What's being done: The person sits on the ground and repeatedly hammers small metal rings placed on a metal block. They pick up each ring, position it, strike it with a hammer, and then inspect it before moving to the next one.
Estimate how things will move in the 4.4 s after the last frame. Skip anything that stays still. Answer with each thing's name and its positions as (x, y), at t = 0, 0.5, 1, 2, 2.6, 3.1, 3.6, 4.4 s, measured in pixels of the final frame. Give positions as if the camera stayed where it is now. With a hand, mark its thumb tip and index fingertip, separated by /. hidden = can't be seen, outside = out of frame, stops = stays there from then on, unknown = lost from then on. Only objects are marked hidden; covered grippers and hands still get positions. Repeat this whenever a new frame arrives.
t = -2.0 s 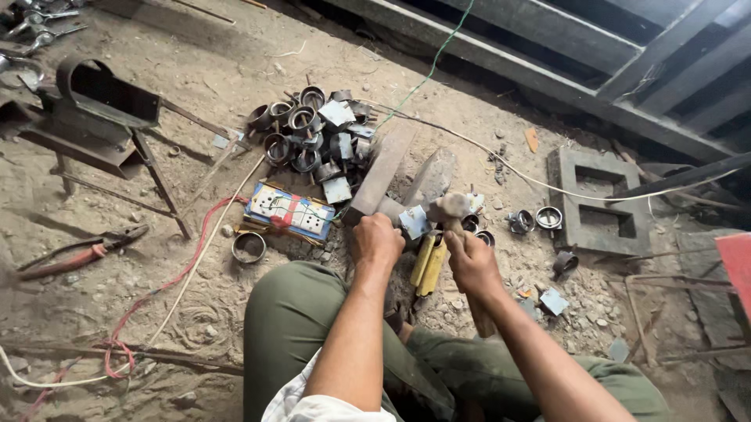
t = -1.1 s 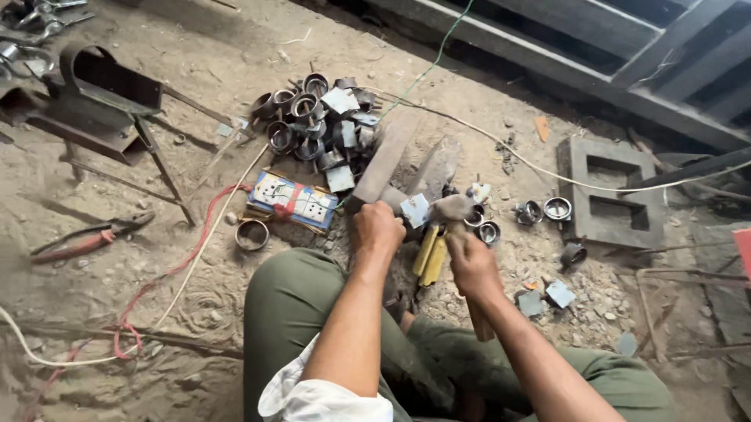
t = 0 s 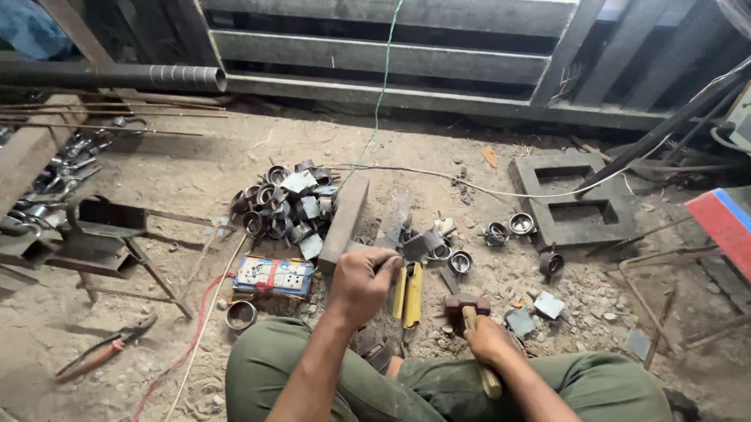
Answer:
wooden-handled hammer: (476, 336) (437, 338) stops
metal ring with rod and square plate: (422, 246) (485, 311) (497, 329) (497, 333) (499, 337) (494, 338) (492, 338) (486, 343)
left hand: (394, 260)/(399, 260) (455, 332)/(450, 322) (474, 354)/(470, 340) (471, 356)/(465, 339) (467, 351)/(460, 344) (463, 347)/(453, 345) (459, 345)/(448, 345) (451, 343)/(446, 334)
right hand: (467, 332)/(477, 328) (554, 320)/(547, 279) (541, 320)/(544, 303) (540, 329)/(543, 311) (540, 329)/(539, 315) (542, 331)/(535, 317) (544, 335)/(535, 321) (536, 351)/(535, 339)

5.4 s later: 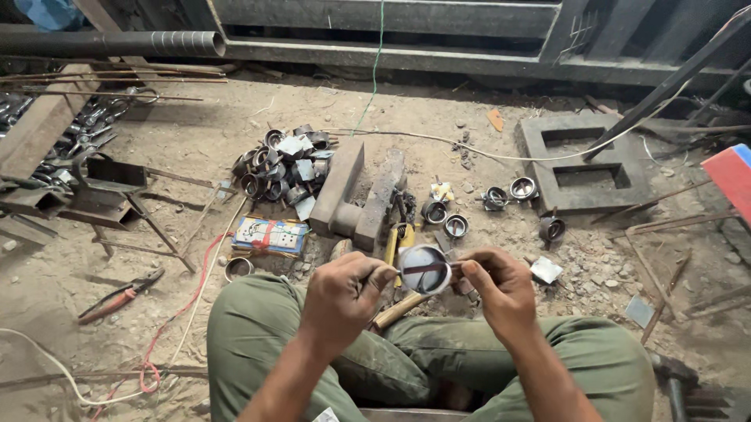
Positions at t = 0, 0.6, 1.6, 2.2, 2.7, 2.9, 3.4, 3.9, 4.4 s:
metal ring with rod and square plate: (424, 270) (413, 266) (407, 261) (408, 257) (405, 264) (391, 248) (263, 117) hidden hidden
metal ring with rod and square plate: (552, 229) (552, 229) (552, 229) (552, 229) (552, 229) (552, 229) (552, 229) (552, 229) (568, 230)
left hand: (388, 272)/(387, 272) (382, 262)/(385, 275) (381, 257)/(378, 255) (379, 257)/(378, 257) (375, 251)/(373, 263) (367, 247)/(363, 264) (262, 115)/(256, 128) (357, 201)/(352, 194) (388, 233)/(385, 231)
right hand: (466, 265)/(459, 263) (446, 256)/(442, 276) (435, 256)/(432, 262) (435, 252)/(431, 259) (437, 255)/(429, 261) (441, 252)/(431, 263) (436, 256)/(434, 261) (435, 256)/(432, 265) (573, 201)/(577, 205)

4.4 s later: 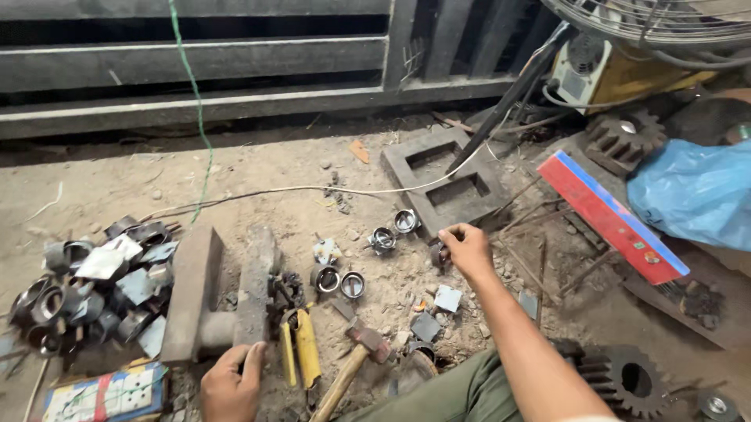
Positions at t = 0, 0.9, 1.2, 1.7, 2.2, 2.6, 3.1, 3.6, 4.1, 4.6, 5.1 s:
wooden-handled hammer: (354, 361) (354, 361) (354, 361) (348, 365) (377, 352) (358, 319) (340, 354) (353, 359) (307, 338) (297, 329) (286, 318)
metal ring with rod and square plate: (441, 251) (352, 276) (305, 337) (272, 302) (261, 295) (267, 297) (247, 288) (264, 301) (267, 296) (266, 296) (272, 300)
left hand: (261, 347)/(257, 341) (264, 353)/(240, 314) (259, 369)/(259, 351) (227, 331)/(228, 332) (222, 329)/(226, 332) (226, 328)/(229, 331) (217, 327)/(218, 330) (229, 332)/(226, 334) (236, 329)/(231, 333) stops
right hand: (439, 234)/(443, 233) (354, 302)/(341, 266) (305, 374)/(275, 303) (341, 349)/(353, 329) (360, 346)/(356, 349) (338, 321)/(329, 327) (309, 364)/(311, 377) (324, 365)/(328, 377) (262, 349)/(274, 361) (254, 338)/(267, 352) (243, 325)/(259, 340)

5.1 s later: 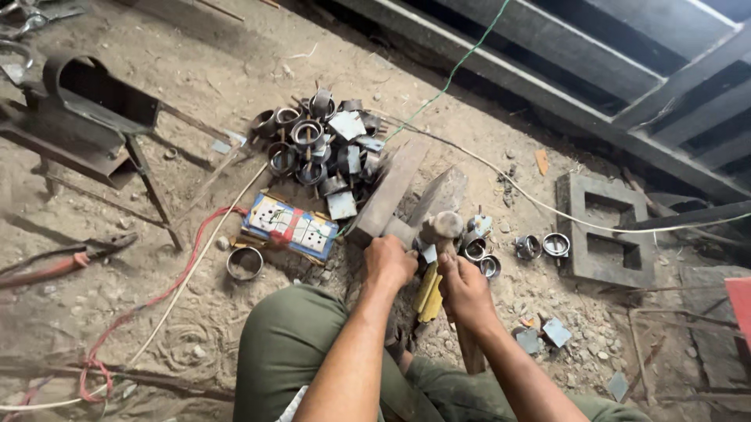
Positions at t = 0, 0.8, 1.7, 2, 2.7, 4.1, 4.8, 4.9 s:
wooden-handled hammer: (455, 272) (460, 260) (476, 275) (475, 280) (472, 296) (510, 374) stops
metal ring with rod and square plate: (427, 249) (429, 246) (434, 241) (427, 242) (424, 246) (498, 314) (504, 315) (509, 319)
left hand: (419, 253)/(404, 253) (419, 251)/(405, 252) (420, 252)/(406, 252) (416, 250)/(400, 249) (410, 250)/(398, 248) (446, 296)/(442, 313) (474, 296)/(458, 297) (479, 302)/(467, 299)
right hand: (447, 256)/(444, 274) (449, 242)/(452, 263) (463, 259)/(464, 280) (467, 264)/(465, 286) (462, 277)/(460, 296) (506, 318)/(497, 314) (500, 315)/(501, 316) (499, 315)/(500, 315)

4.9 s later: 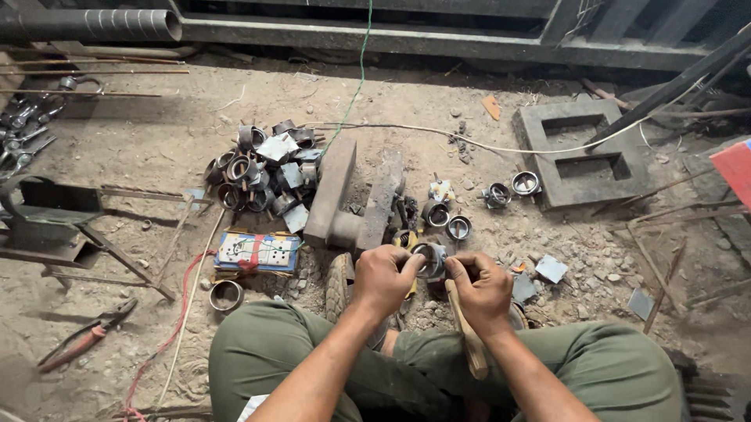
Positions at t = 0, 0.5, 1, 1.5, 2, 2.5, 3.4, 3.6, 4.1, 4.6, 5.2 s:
wooden-handled hammer: (462, 319) (462, 319) (462, 319) (462, 319) (462, 319) (462, 319) (462, 319) (462, 319) (462, 319) (462, 319) (482, 308)
metal ring with rod and square plate: (429, 260) (434, 253) (433, 261) (429, 255) (391, 248) (249, 147) (251, 141) stops
metal ring with rod and square plate: (550, 270) (550, 270) (550, 270) (550, 270) (550, 270) (550, 270) (556, 268) (559, 269) (538, 236) (407, 252) (382, 230)
left hand: (419, 255)/(412, 256) (402, 252)/(399, 232) (402, 253)/(399, 258) (401, 262)/(402, 252) (366, 237)/(362, 247) (256, 164)/(236, 155) (391, 253)/(388, 241) (388, 256)/(386, 246) (414, 263)/(409, 239) (388, 258)/(390, 252) (372, 242)/(367, 241)
right hand: (449, 260)/(453, 259) (467, 253)/(461, 255) (464, 251)/(455, 269) (453, 260)/(452, 254) (448, 257)/(440, 257) (451, 267)/(447, 267) (556, 291)/(563, 257) (563, 280)/(566, 260) (529, 256)/(545, 228) (421, 268)/(402, 233) (465, 304)/(470, 300)

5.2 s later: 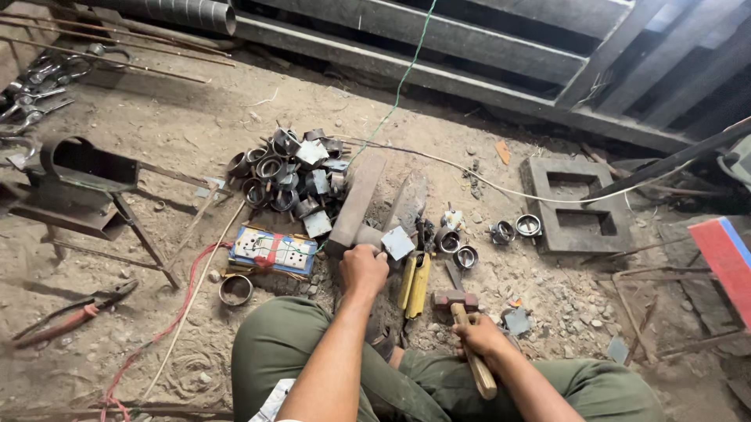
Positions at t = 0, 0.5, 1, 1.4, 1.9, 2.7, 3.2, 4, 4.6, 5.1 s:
wooden-handled hammer: (467, 334) (468, 279) (421, 272) (429, 273) (436, 273) (440, 265) (439, 259) (427, 245) stops
right hand: (454, 327)/(457, 325) (456, 273)/(454, 276) (404, 261)/(409, 275) (411, 261)/(415, 275) (419, 260)/(422, 274) (423, 252)/(428, 269) (420, 245)/(425, 263) (406, 232)/(416, 250) (411, 236)/(421, 254) (411, 236)/(420, 253)

